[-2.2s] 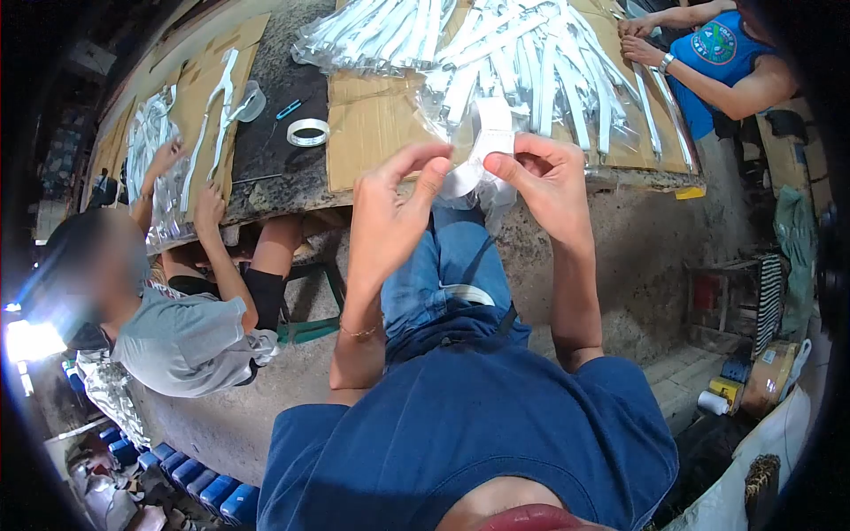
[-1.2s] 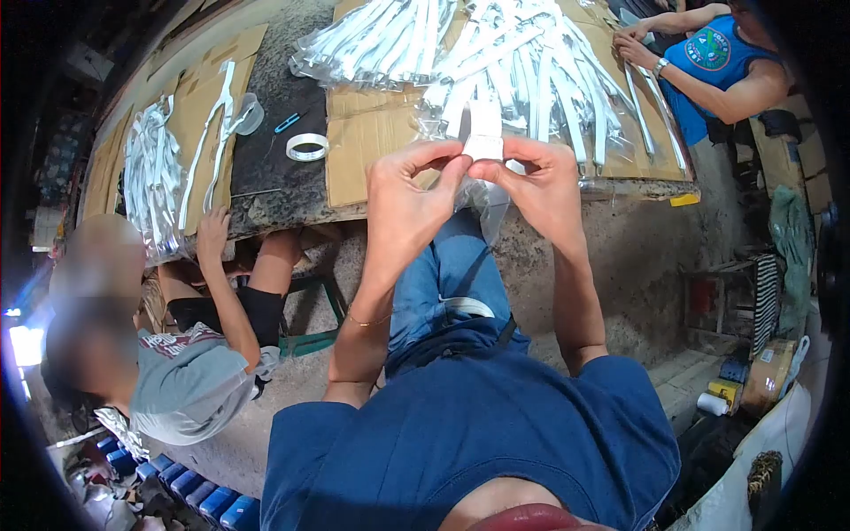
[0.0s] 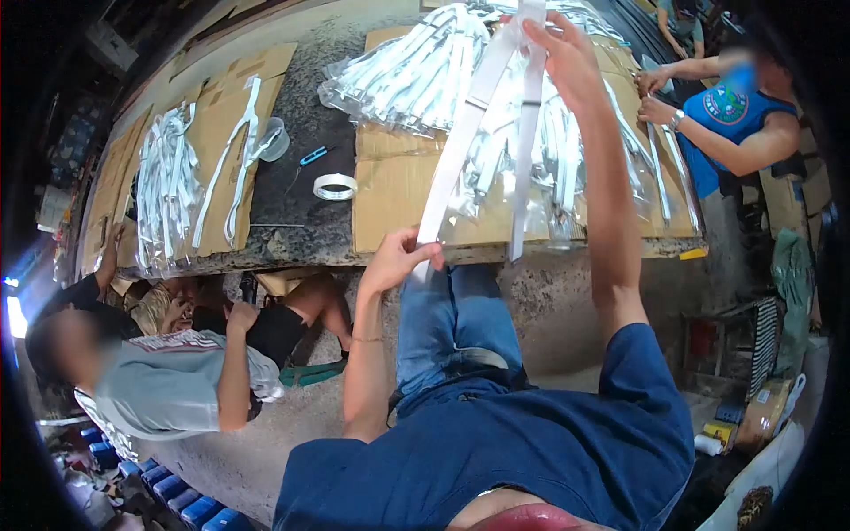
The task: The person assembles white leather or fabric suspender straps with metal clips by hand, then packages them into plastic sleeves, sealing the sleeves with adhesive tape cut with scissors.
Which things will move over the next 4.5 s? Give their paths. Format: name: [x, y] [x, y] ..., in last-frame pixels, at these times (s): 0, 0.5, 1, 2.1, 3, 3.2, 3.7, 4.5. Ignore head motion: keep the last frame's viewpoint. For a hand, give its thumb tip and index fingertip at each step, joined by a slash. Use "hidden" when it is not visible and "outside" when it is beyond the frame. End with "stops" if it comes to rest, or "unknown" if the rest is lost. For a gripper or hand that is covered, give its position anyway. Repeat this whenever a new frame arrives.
white suspenders in clear plastic sleeve: [498, 106] [527, 49] [612, 147] [436, 117] [444, 192] stops
roll of adhesive tape: [335, 187] [335, 187] [335, 187] [335, 187] [334, 183] [333, 181] [341, 266] hidden
left hand: [439, 249]/[440, 246] [441, 159]/[425, 101] outside [435, 247]/[436, 229] [349, 187]/[341, 182] [330, 188]/[325, 180] [346, 283]/[337, 270] [442, 280]/[420, 283]
right hand: [526, 23]/[522, 10] outside outside [429, 35]/[430, 45] [369, 186]/[366, 180] [357, 179]/[351, 173] [377, 244]/[371, 243] [454, 275]/[456, 276]

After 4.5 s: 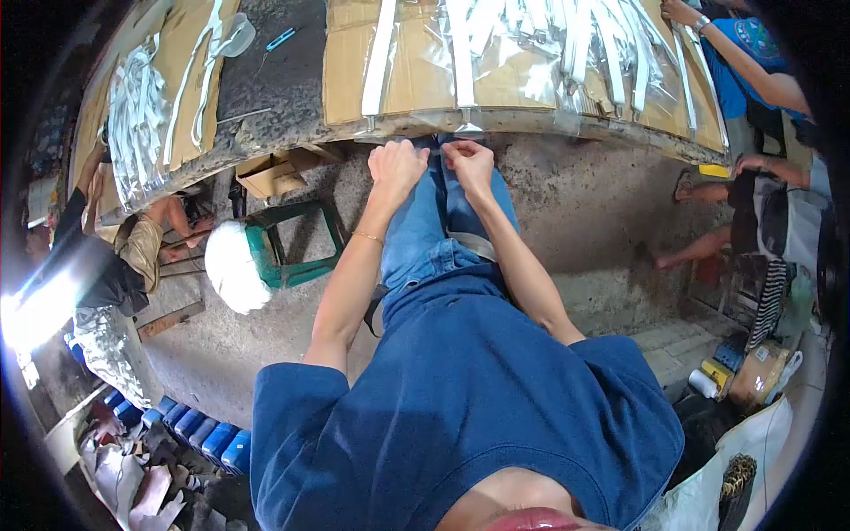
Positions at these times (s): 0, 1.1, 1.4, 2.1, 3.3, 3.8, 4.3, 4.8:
white suspenders in clear plastic sleeve: [425, 33] [425, 33] [425, 33] [425, 33] [425, 33] [425, 33] [425, 33] outside
roll of adhesive tape: hidden [413, 149] [409, 148] [402, 176] hidden [287, 68] [290, 61] [301, 58]
left hand: [428, 150]/[404, 155] [429, 150]/[412, 159] [427, 153]/[411, 157] [416, 182]/[419, 184] [321, 61]/[297, 70] [333, 58]/[323, 51] [352, 36]/[330, 40] outside
right hand: [444, 144]/[446, 146] [448, 144]/[449, 146] [448, 148]/[449, 150] [438, 177]/[449, 156] [335, 53]/[347, 24] [357, 25]/outside outside outside

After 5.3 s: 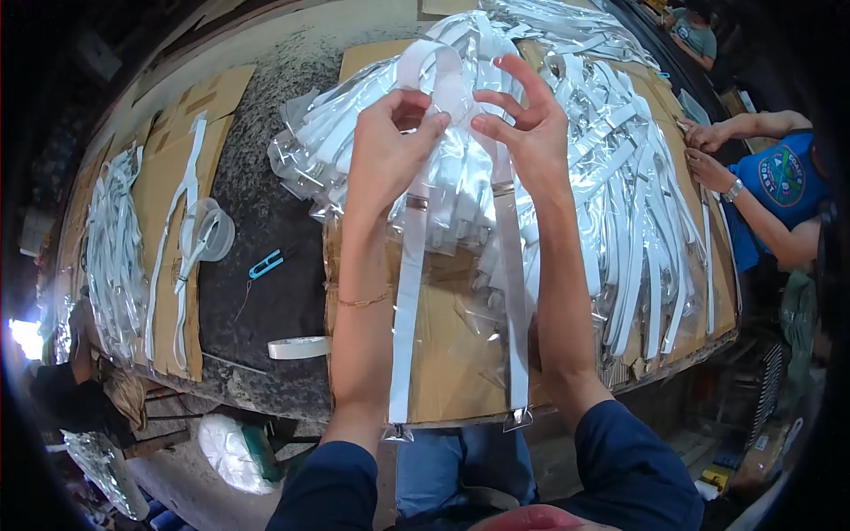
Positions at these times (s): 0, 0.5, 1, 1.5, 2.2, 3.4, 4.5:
white suspenders in clear plastic sleeve: [460, 192] [491, 213] [479, 211] [479, 245] [492, 232] stops
left hand: [447, 118]/[432, 109] [505, 159]/[494, 140] [475, 115]/[455, 95] [484, 162]/[455, 133] [474, 120]/[451, 118] [496, 139]/[487, 105] [488, 133]/[480, 114]
right hand: [473, 123]/[501, 63] [592, 62]/[649, 44] [596, 66]/[627, 57] [612, 83]/[639, 79] [503, 104]/[568, 57] [525, 131]/[573, 65] [522, 126]/[555, 73]

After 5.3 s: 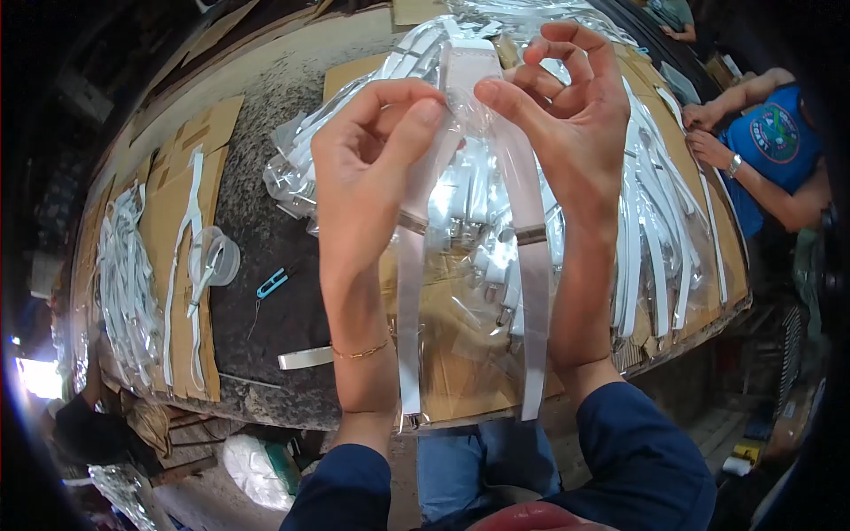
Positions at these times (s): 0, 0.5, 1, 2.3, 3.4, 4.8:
left hand: [437, 102]/[431, 98] [455, 110]/[436, 101] [450, 103]/[428, 80] [478, 120]/[449, 87] [470, 112]/[452, 86] [466, 104]/[387, 95]
right hand: [483, 92]/[539, 29] [494, 88]/[550, 23] [489, 89]/[538, 25] [475, 76]/[536, 36] [479, 66]/[542, 35] [500, 109]/[503, 79]

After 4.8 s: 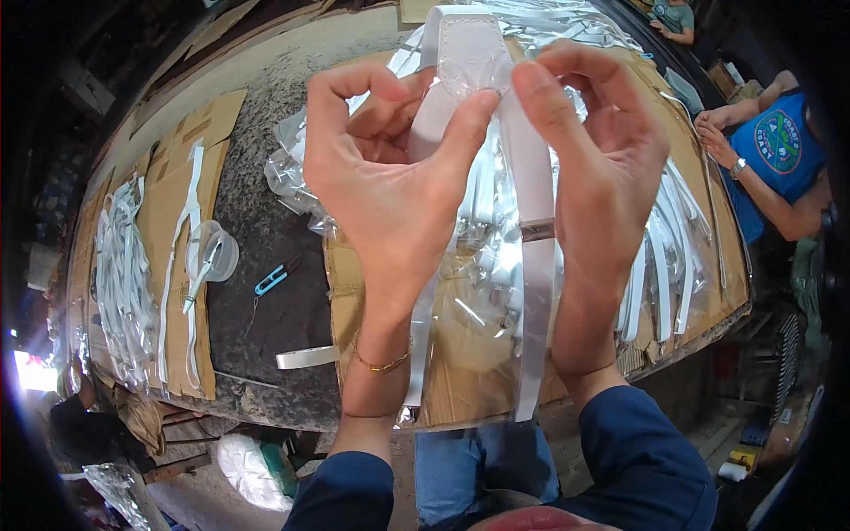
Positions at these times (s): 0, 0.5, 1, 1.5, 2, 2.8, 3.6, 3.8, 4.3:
white suspenders in clear plastic sleeve: [489, 219] [495, 218] [493, 217] [479, 227] [479, 225] [467, 228] [463, 239] [470, 238] [485, 225]
left hand: [489, 96]/[408, 81] [493, 97]/[420, 97] [479, 89]/[409, 60] [466, 110]/[463, 83] [437, 94]/[413, 98] [422, 96]/[412, 111] [397, 112]/[387, 116] [404, 100]/[391, 112] [418, 102]/[443, 77]
right hand: [533, 100]/[534, 71] [498, 101]/[519, 80] [521, 84]/[570, 33] [517, 106]/[572, 22] [490, 108]/[568, 35] [464, 110]/[535, 43] [450, 119]/[512, 45] [455, 119]/[511, 45] [524, 109]/[589, 22]

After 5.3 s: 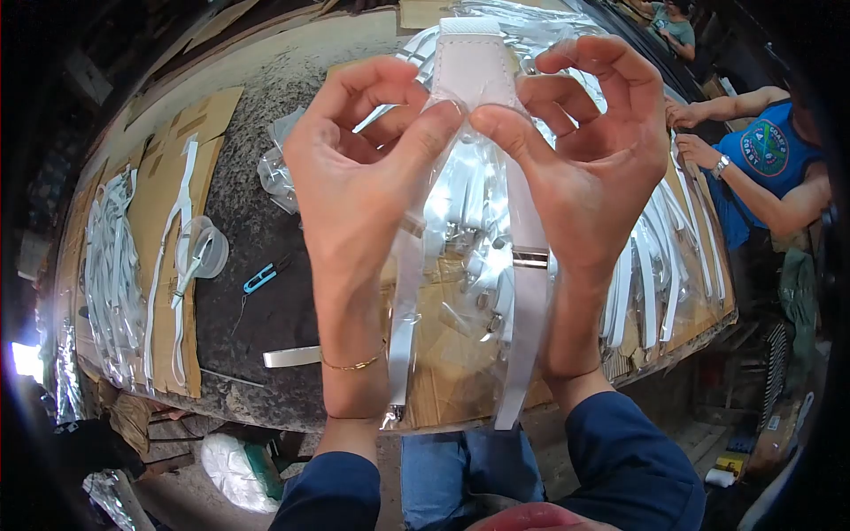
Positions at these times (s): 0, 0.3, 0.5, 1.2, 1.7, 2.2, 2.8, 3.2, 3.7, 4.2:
white suspenders in clear plastic sleeve: [469, 232] [452, 252] [443, 267] [439, 284] [435, 273] [438, 270] [443, 260] [451, 258] [456, 258] [467, 257]
left hand: [449, 103]/[416, 71] [448, 159]/[450, 103] [443, 177]/[457, 120] [414, 177]/[432, 162] [396, 140]/[406, 121] [396, 133]/[402, 109] [399, 121]/[410, 103] [410, 111]/[421, 93] [414, 133]/[436, 97] [408, 153]/[447, 91]
right hand: [489, 112]/[580, 42] [472, 148]/[525, 42] [457, 168]/[513, 49] [455, 188]/[503, 51] [425, 180]/[429, 159] [424, 154]/[429, 137] [428, 133]/[436, 121] [432, 125]/[445, 113] [452, 129]/[461, 117] [458, 122]/[494, 78]

